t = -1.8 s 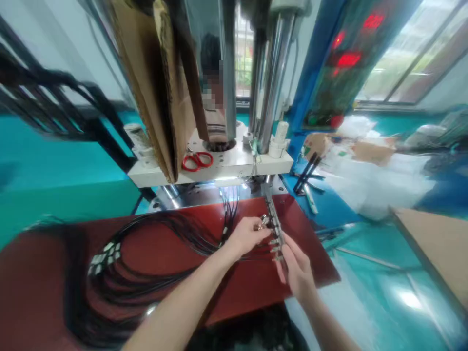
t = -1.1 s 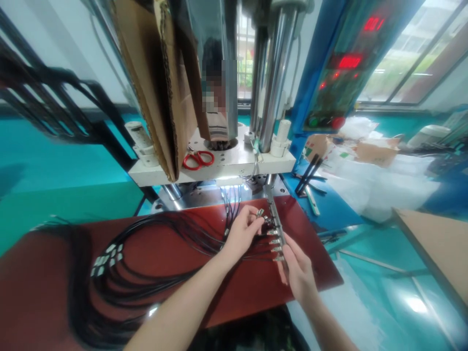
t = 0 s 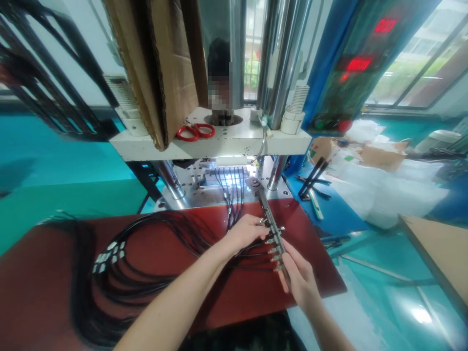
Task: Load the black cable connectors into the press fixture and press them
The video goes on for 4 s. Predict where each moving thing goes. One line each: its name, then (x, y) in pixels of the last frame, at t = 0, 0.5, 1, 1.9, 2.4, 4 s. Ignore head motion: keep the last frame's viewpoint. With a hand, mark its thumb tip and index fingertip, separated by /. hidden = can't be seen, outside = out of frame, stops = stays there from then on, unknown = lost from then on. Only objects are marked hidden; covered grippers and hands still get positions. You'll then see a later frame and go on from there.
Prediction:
metal fixture bar with pegs: (274, 234) (275, 235) (273, 236) (272, 237) (272, 239) (262, 230)
looped black cable bundle with white labels: (140, 253) (141, 254) (141, 254) (139, 255) (142, 256) (147, 232)
left hand: (270, 229)/(265, 238) (259, 218)/(252, 222) (268, 223)/(257, 230) (259, 227)/(254, 225) (254, 219)/(249, 228) (226, 190)/(227, 186)

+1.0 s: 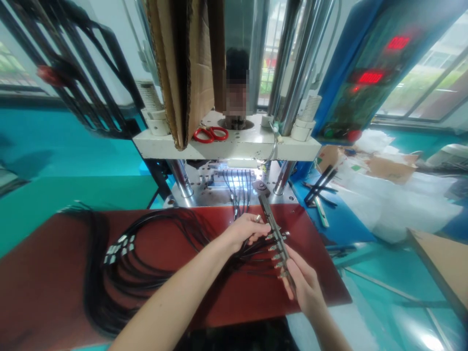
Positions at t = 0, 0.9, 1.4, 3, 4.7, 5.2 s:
metal fixture bar with pegs: (277, 241) (276, 242) (276, 244) (266, 234) stops
looped black cable bundle with white labels: (150, 249) (148, 249) (150, 250) (155, 228) stops
black cable bundle with metal connectors: (240, 205) (240, 205) (240, 205) (234, 208) (234, 212) (232, 207)
left hand: (275, 227)/(264, 233) (266, 230)/(260, 228) (261, 222)/(256, 230) (234, 191)/(235, 188) (233, 191)/(233, 187) (232, 188)/(234, 183)

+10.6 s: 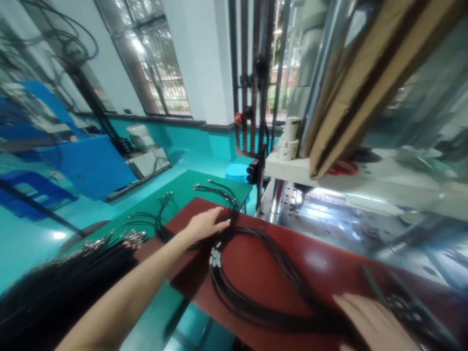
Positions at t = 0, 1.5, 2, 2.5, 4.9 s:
metal fixture bar with pegs: (380, 297) hidden hidden (333, 216) hidden
looped black cable bundle with white labels: (252, 278) (251, 235) (257, 225) (258, 226) (259, 220)
left hand: (226, 220)/(223, 208) (320, 241)/(314, 240) (319, 222)/(314, 223) (324, 230)/(317, 221) (326, 212)/(328, 210)

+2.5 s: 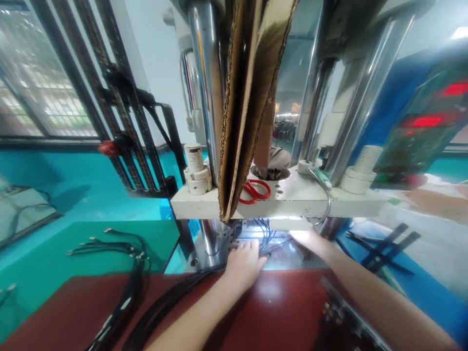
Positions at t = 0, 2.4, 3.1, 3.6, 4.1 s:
left hand: (263, 257)/(257, 246) (261, 235)/(264, 229) (251, 217)/(253, 211) (266, 226)/(265, 219) (286, 242)/(282, 224)

